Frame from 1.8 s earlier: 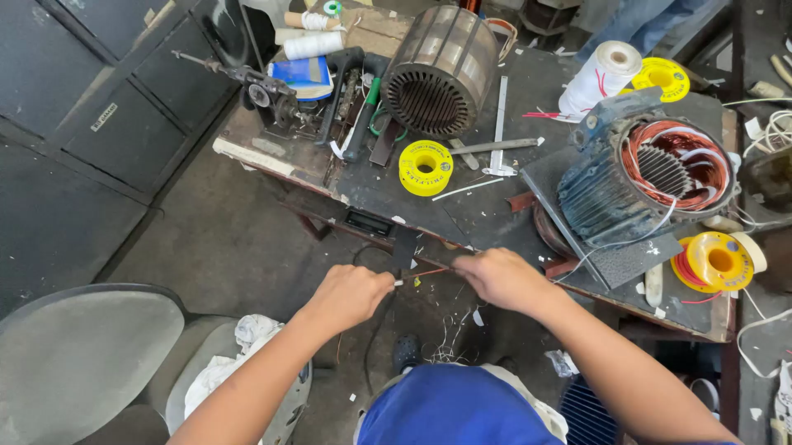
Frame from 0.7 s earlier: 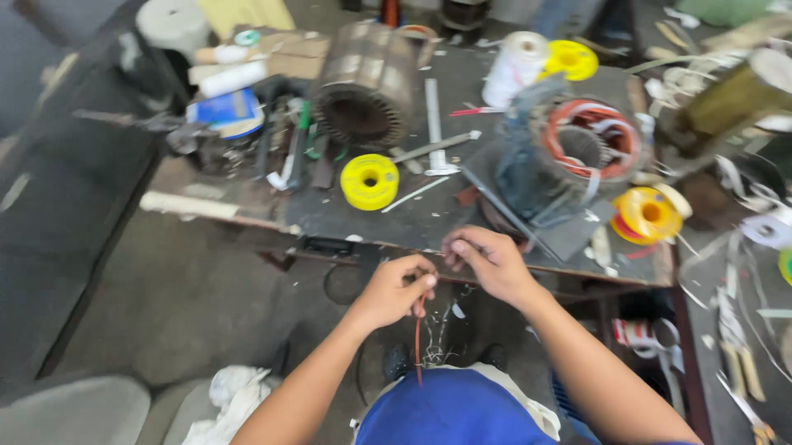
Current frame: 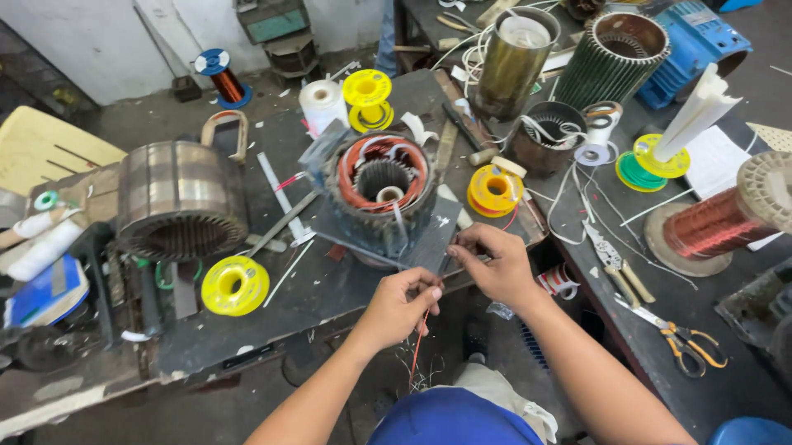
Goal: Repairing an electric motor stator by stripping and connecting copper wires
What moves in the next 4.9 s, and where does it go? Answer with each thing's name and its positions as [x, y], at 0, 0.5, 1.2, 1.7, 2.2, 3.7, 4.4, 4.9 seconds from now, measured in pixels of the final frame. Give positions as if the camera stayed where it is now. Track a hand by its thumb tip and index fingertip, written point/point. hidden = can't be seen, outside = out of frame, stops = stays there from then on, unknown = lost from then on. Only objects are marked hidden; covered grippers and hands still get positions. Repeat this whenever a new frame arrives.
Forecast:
thin red wire piece: [421, 331] [516, 208] [482, 47] [439, 26] [444, 47] [455, 50] [529, 80] [511, 169]
cream-handled combination pliers: hidden hidden [461, 29] [461, 29] [460, 24] outside [550, 66] [560, 145]
left hand: [437, 292]/[443, 289] [519, 183]/[522, 182] [479, 17]/[482, 15] [442, 15]/[444, 17] [441, 27]/[443, 29] [453, 40]/[455, 39] [525, 23]/[530, 20] [510, 146]/[514, 140]
right hand: [448, 247]/[456, 246] [541, 141]/[543, 138] outside [482, 8]/[479, 5] [469, 40]/[467, 33] outside [543, 77]/[545, 78] [574, 175]/[548, 156]

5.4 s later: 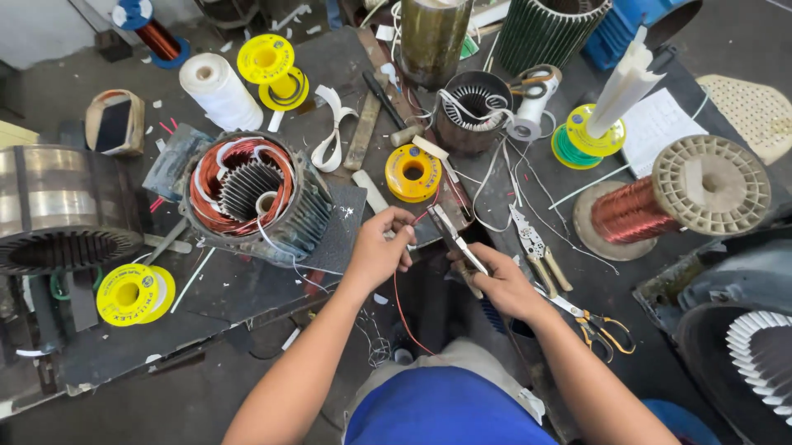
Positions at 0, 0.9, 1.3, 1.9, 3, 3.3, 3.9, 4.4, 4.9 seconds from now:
thin red wire piece: [396, 282] [386, 300] [353, 315] [352, 326] [373, 261] [358, 256] [325, 244] [362, 262] [377, 236]
cream-handled combination pliers: [457, 245] [458, 271] [419, 272] [401, 268] [425, 221] [414, 211] [393, 217] [406, 220] [436, 209]
left hand: [409, 229]/[416, 225] [408, 259]/[417, 248] [378, 267]/[383, 256] [363, 251]/[369, 248] [417, 231]/[426, 222] [404, 200]/[413, 188] [383, 197]/[403, 206] [405, 212]/[411, 228] [437, 207]/[443, 223]
right hand: [474, 279]/[451, 257] [474, 294]/[463, 286] [446, 296]/[437, 292] [421, 294]/[419, 276] [437, 239]/[437, 230] [423, 233]/[430, 218] [394, 283]/[389, 230] [437, 214]/[433, 204] [479, 176]/[477, 172]

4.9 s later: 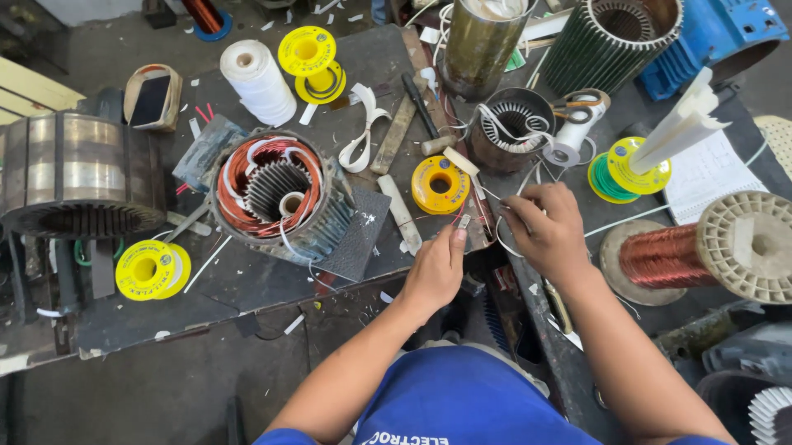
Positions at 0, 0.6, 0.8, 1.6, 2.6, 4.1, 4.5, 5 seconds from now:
thin red wire piece: [395, 250] [423, 217] [478, 209] [475, 208] [471, 207] [479, 209] stops
cream-handled combination pliers: [459, 232] [488, 222] [495, 220] [492, 217] [460, 217] [468, 216] stops
left hand: [460, 231]/[463, 246] [488, 219]/[488, 241] [495, 221]/[494, 235] [492, 217]/[490, 232] [458, 218]/[458, 228] [465, 217]/[468, 232] stops
right hand: [508, 205]/[508, 201] [514, 215]/[509, 211] [513, 205]/[513, 210] [513, 212]/[509, 209] [478, 209]/[475, 213] [485, 208]/[483, 206] [491, 204]/[481, 219] [494, 214]/[494, 207]

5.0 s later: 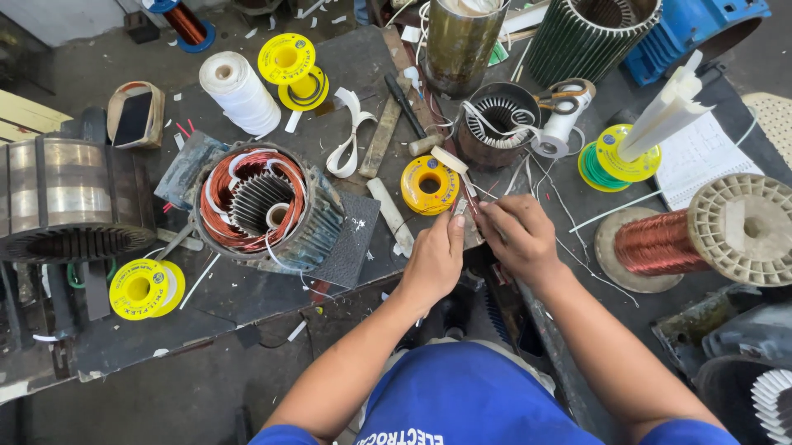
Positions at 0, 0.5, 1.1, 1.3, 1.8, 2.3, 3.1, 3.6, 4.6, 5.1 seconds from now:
thin red wire piece: [471, 209] [466, 205] [467, 203] [463, 204] [394, 236] [392, 239] [381, 276] [374, 290] [375, 289] [380, 283]
cream-handled combination pliers: [459, 214] [456, 213] [456, 210] [455, 214] [443, 223] [442, 226] stops
left hand: [458, 216]/[459, 232] [456, 209]/[458, 230] [459, 212]/[458, 214] [461, 222]/[451, 198] [442, 229]/[439, 229] [441, 230]/[435, 228] [442, 225]/[444, 240] [444, 229]/[444, 236] stops
right hand: [482, 213]/[481, 206] [474, 203]/[474, 205] [470, 199]/[470, 201] [467, 202]/[469, 209] [455, 211]/[454, 227] [455, 216]/[452, 229] [452, 211]/[453, 218] [459, 225]/[462, 217] [459, 231]/[460, 219] [462, 218]/[457, 229]

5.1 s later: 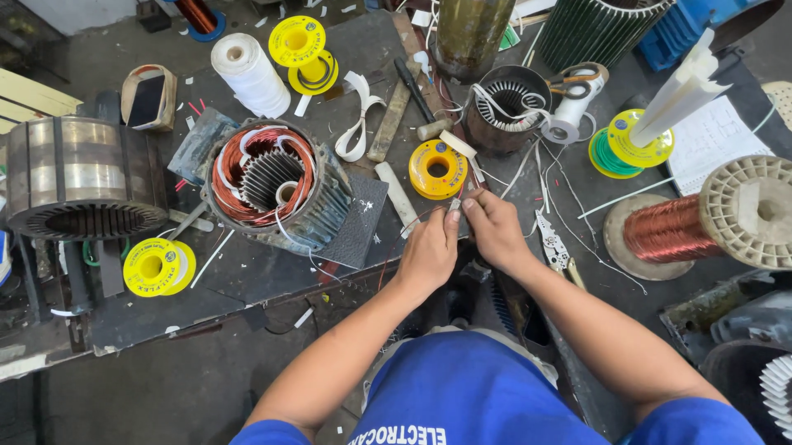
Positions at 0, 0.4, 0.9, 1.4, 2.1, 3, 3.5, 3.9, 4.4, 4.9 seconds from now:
thin red wire piece: [386, 263] [398, 249] [512, 200] [497, 188] [458, 200] [350, 325] [327, 317] [376, 288] [496, 235] [526, 232]
cream-handled combination pliers: [453, 209] [449, 230] [443, 212] stops
flat steel wire stripper: [556, 251] [556, 251] [556, 251] [556, 251] [556, 251] [556, 251] [558, 255] [559, 259] [566, 286] [554, 276]
left hand: [452, 212]/[450, 216] [455, 250]/[451, 209] [455, 224]/[471, 208] [497, 274]/[501, 264] [455, 203]/[455, 203] [442, 244]/[442, 253] [418, 250]/[422, 254] [454, 236]/[456, 235] [513, 231]/[517, 229] [539, 231]/[545, 229]
right hand: [469, 199]/[463, 211] [462, 202]/[460, 208] [525, 182]/[516, 187] [503, 186]/[499, 184] [465, 200]/[463, 206] [448, 251]/[440, 238] [500, 254]/[505, 254] [552, 282]/[576, 263] [536, 310]/[541, 312] [547, 307]/[548, 306]

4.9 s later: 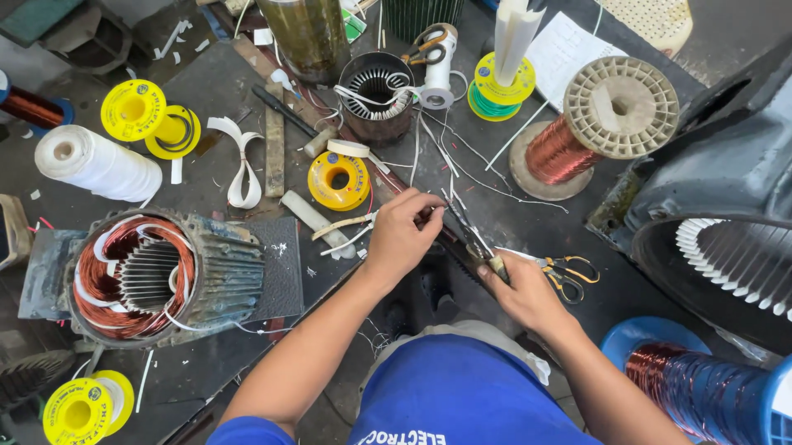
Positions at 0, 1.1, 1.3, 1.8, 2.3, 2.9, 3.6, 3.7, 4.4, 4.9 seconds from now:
thin red wire piece: [428, 215] [445, 215] [444, 216] [443, 216] [447, 217] [457, 208] [465, 208] [472, 217] [427, 310] [429, 310]
flat steel wire stripper: [476, 240] [476, 226] [475, 228] [475, 225] [479, 226] [487, 224] [525, 218] [523, 225] [532, 227] [534, 234]
left hand: [440, 209]/[443, 205] [456, 209]/[460, 205] [456, 211]/[459, 206] [456, 210]/[461, 205] [460, 213]/[463, 209] [469, 205]/[474, 205] [463, 208]/[470, 207] [469, 213]/[478, 213] [499, 237]/[508, 238] [502, 242]/[510, 242]
right hand: [483, 271]/[485, 268] [477, 252]/[492, 261] [476, 253]/[490, 260] [472, 250]/[479, 249] [473, 251]/[484, 250] [496, 263]/[480, 224] [521, 246]/[520, 214] [528, 247]/[525, 208] [527, 224]/[534, 190] [533, 232]/[543, 208]

